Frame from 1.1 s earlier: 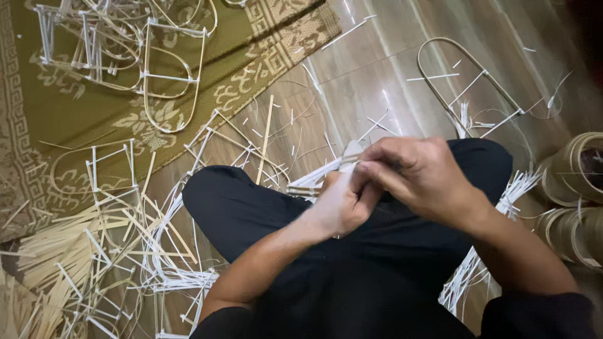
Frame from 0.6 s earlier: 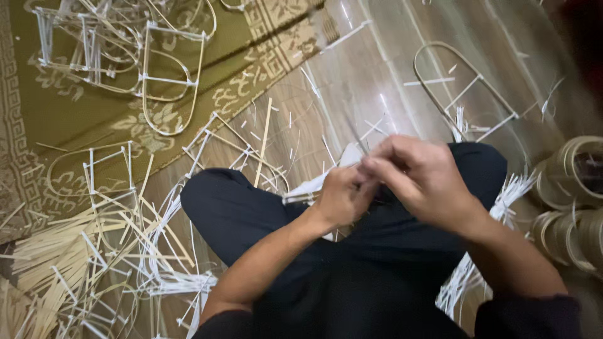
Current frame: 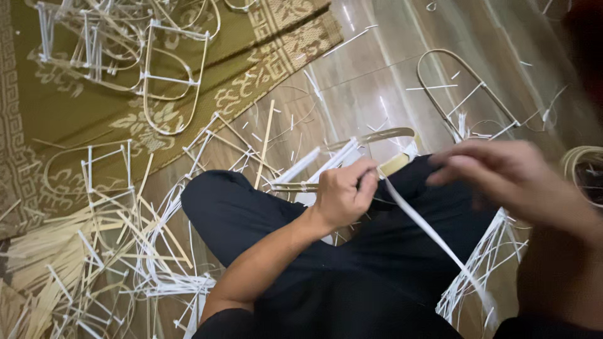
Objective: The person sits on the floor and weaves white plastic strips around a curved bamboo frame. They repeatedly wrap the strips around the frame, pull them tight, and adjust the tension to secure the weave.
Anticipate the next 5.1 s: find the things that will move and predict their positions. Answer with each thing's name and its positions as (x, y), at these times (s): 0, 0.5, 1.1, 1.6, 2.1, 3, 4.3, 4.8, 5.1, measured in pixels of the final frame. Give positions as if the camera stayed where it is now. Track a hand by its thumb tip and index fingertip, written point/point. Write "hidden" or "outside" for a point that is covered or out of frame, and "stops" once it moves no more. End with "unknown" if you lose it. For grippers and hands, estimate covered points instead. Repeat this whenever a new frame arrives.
curved bamboo frame with white crossbars: (347, 160) (335, 148) (371, 159) (393, 195) (363, 165) (354, 151) (392, 191) (356, 156) (342, 146)
white plastic strip: (433, 235) (419, 237) (406, 237) (377, 180) (368, 176) (383, 201) (373, 178) (375, 173) (391, 192)
left hand: (372, 172)/(376, 168) (372, 176)/(369, 175) (358, 174)/(361, 182) (382, 200)/(386, 212) (374, 188)/(377, 192) (371, 176)/(368, 180) (381, 197)/(388, 205) (383, 185)/(387, 184) (378, 177)/(376, 172)
right hand: (443, 172)/(428, 159) (387, 190)/(384, 191) (381, 192)/(375, 188) (373, 168)/(363, 164) (389, 184)/(386, 168) (394, 187)/(384, 182) (362, 159)/(356, 158) (410, 196)/(412, 169) (392, 196)/(385, 189)

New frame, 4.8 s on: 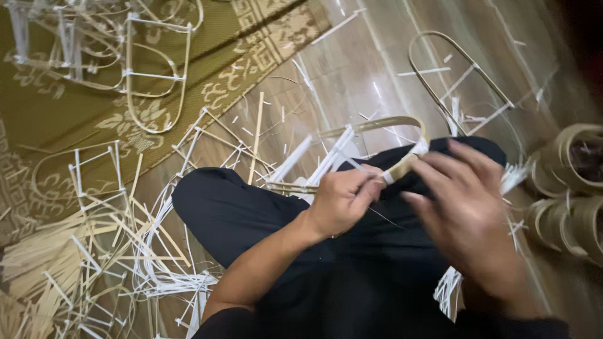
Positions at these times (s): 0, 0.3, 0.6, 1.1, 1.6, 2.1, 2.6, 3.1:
curved bamboo frame with white crossbars: (351, 155) (336, 145) (339, 148) (355, 141) (362, 154) (396, 201) (356, 160) (337, 147)
white plastic strip: (369, 172) (386, 192) (388, 192) (370, 182) (367, 185) (372, 187) (359, 185) (352, 161)
left hand: (379, 184)/(382, 183) (373, 176)/(371, 171) (367, 178)/(361, 180) (341, 158)/(340, 172) (360, 181)/(353, 188) (381, 207)/(391, 214) (381, 191)/(390, 183) (356, 164)/(364, 165)
right hand: (405, 196)/(407, 169) (387, 196)/(380, 189) (392, 193)/(384, 189) (402, 210)/(391, 199) (378, 193)/(375, 189) (359, 170)/(361, 164) (397, 196)/(397, 179) (403, 182)/(400, 164)

